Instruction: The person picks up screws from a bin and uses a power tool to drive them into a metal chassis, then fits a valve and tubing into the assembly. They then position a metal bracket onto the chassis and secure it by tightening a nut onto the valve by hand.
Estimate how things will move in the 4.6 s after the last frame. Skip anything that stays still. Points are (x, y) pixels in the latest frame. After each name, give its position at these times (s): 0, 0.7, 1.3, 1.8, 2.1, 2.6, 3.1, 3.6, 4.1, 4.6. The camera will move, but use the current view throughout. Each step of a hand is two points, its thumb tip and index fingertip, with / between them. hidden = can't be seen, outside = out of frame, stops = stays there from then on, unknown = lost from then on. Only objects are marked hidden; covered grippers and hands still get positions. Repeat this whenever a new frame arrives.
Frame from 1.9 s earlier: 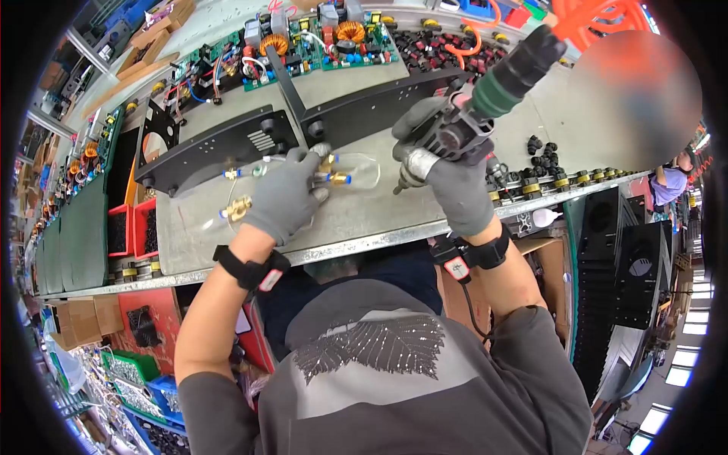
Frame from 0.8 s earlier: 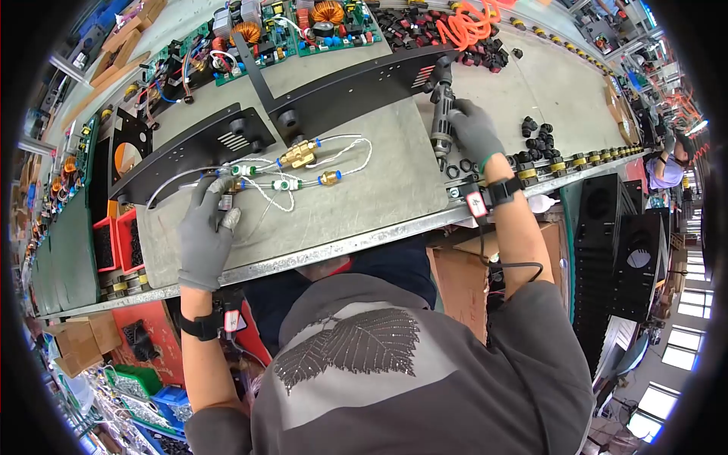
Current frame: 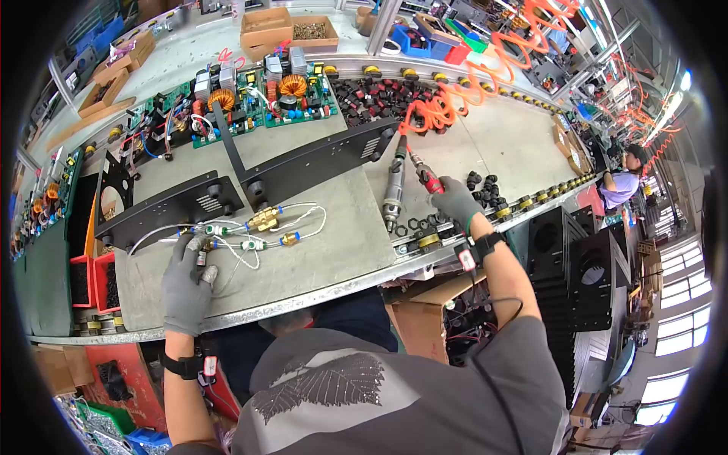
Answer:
gray pneumatic screwdriver with green collar: (394, 191) (400, 171) (443, 165) (416, 176) (416, 176) (416, 176) (416, 176) hidden hidden hidden
red pneumatic screwdriver: (430, 181) (455, 187) (402, 208) (410, 196) (335, 196) (354, 224) (336, 233) (162, 234) (136, 249) (166, 243)
brass valve and clear tubing assembly: (242, 233) (241, 230) (241, 230) (241, 230) (241, 230) (241, 230) (239, 235) (226, 250) (239, 245) (249, 232)
left hand: (211, 271)/(200, 238) (422, 204)/(401, 192) (481, 175)/(468, 188) (376, 273)/(378, 254) (291, 255)/(257, 199) (301, 284)/(268, 216) (209, 260)/(195, 233) (218, 280)/(202, 253) stops
right hand: (431, 197)/(439, 187) (451, 208)/(461, 178) (402, 222)/(400, 204) (410, 222)/(385, 182) (302, 230)/(302, 186) (305, 261)/(308, 217) (312, 255)/(304, 222) (180, 263)/(148, 219) (139, 255)/(122, 220) (156, 235)/(147, 211)

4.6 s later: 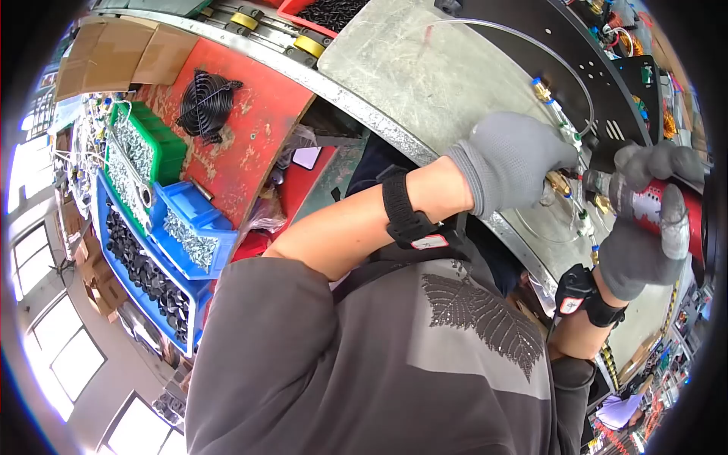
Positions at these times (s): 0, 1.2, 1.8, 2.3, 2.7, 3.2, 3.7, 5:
red pneumatic screwdriver: (654, 205) (688, 271) (680, 256) (682, 257) (695, 295) hidden (697, 273) (693, 238)
brass valve and clear tubing assembly: (571, 171) (551, 158) (549, 159) (548, 156) (561, 173) (561, 173) (563, 171) (562, 183)
left hand: (546, 189)/(565, 165) (557, 169)/(555, 152) (560, 163)/(562, 151) (557, 161)/(559, 148) (573, 126)/(574, 130) (622, 191)/(614, 208) (604, 216)/(599, 185) (600, 200)/(593, 191)

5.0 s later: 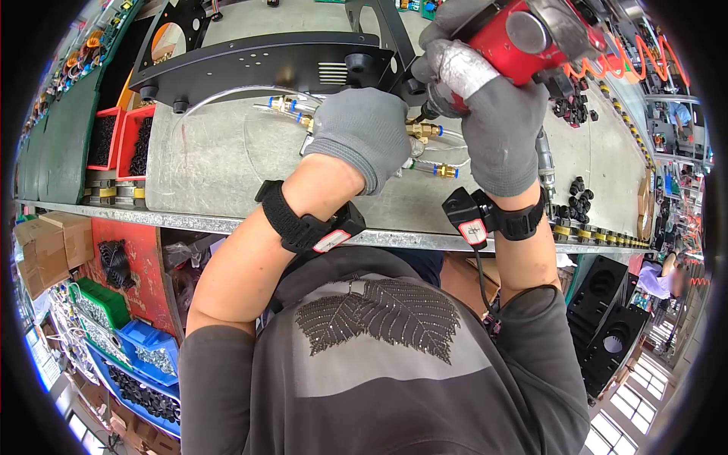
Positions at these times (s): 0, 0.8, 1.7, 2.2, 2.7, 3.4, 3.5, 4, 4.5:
red pneumatic screwdriver: (508, 51) (573, 99) (524, 89) (520, 94) (515, 94) (601, 140) (616, 158) (543, 93) (514, 127)
brass valve and clear tubing assembly: (392, 139) (391, 138) (391, 140) (391, 141) (393, 141) (398, 139) (399, 138) (386, 144) (387, 153)
left hand: (394, 132)/(387, 130) (415, 129)/(407, 103) (398, 140)/(391, 123) (405, 137)/(394, 119) (406, 134)/(394, 124) (425, 153)/(416, 108) (426, 155)/(415, 110) (397, 154)/(386, 133) (383, 156)/(367, 132)
right hand: (438, 53)/(448, 21) (522, 79)/(535, 25) (453, 94)/(458, 38) (443, 107)/(446, 45) (434, 118)/(434, 48) (558, 146)/(562, 58) (576, 168)/(589, 76) (473, 87)/(489, 45) (488, 103)/(507, 88)

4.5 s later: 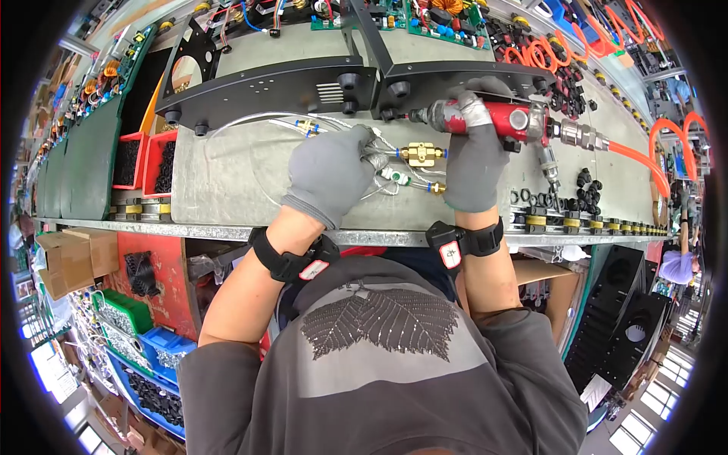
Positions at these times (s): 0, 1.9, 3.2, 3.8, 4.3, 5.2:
gray pneumatic screwdriver with green collar: (546, 157) (546, 157) (546, 157) (546, 157) (532, 127) (551, 199)
red pneumatic screwdriver: (491, 118) (616, 237) (563, 272) (552, 274) hidden hidden
brass valve and clear tubing assembly: (384, 159) (455, 145) (389, 165) (387, 154) (378, 155) (372, 151)
left hand: (381, 161)/(366, 142) outside (383, 196)/(377, 155) (427, 171)/(427, 135) (343, 178)/(334, 138) (174, 366)/(161, 356)
right hand: (463, 100)/(481, 84) (602, 239)/(609, 220) (552, 267)/(566, 257) (541, 276)/(550, 278) (528, 133)/(541, 125) (567, 195)/(571, 151)

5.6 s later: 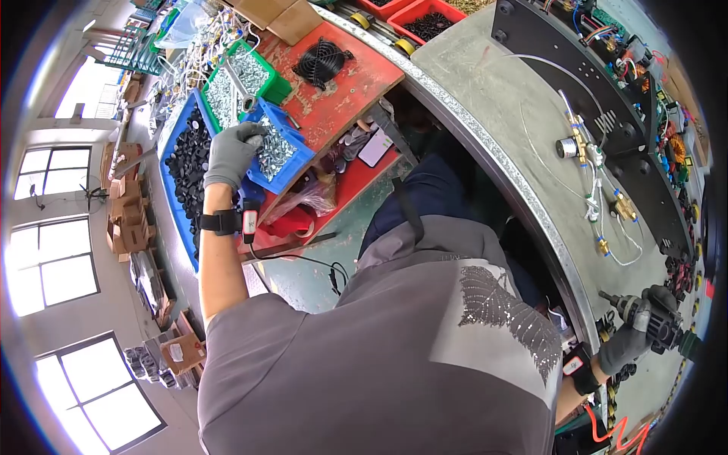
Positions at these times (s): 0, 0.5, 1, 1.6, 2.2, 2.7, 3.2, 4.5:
gray pneumatic screwdriver with green collar: (653, 322) (645, 335) (647, 331) (660, 326) hidden hidden hidden hidden
handful of small silver screws: (259, 139) (236, 134) (236, 138) (562, 135) (618, 222) (617, 214) (620, 218) hidden
left hand: (259, 139)/(261, 129) (225, 133)/(233, 123) (218, 134)/(235, 123) (567, 125)/(576, 124) (621, 209)/(624, 219) (617, 201)/(623, 209) (622, 207)/(626, 218) (622, 215)/(623, 183)
right hand: (647, 308)/(663, 291) (641, 322)/(660, 304) (642, 316)/(659, 299) (648, 306)/(663, 298) unknown

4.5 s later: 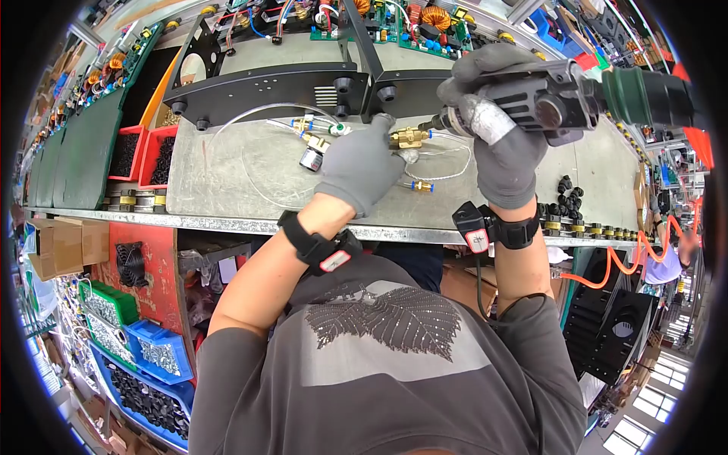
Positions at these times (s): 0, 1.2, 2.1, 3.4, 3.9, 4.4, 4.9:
gray pneumatic screwdriver with green collar: (529, 105) (497, 78) (581, 147) (535, 226) (587, 231) (582, 229) (546, 147)
brass valve and clear tubing assembly: (370, 148) (377, 153) (385, 157) (364, 147) (364, 147) (364, 147) (373, 153)
handful of small silver screws: hidden hidden (379, 150) hidden (391, 185) (404, 182) hidden
left hand: (411, 151)/(390, 122) (406, 137)/(397, 135) (375, 130)/(395, 126) (382, 154)/(400, 178) (397, 150)/(417, 171) (409, 135)/(427, 165) (405, 162)/(389, 142)
right hand: (466, 107)/(483, 56) (452, 90)/(453, 50) (552, 170)/(580, 84) (535, 257)/(573, 156) (533, 244)/(586, 139) (518, 234)/(564, 160) (482, 148)/(501, 93)

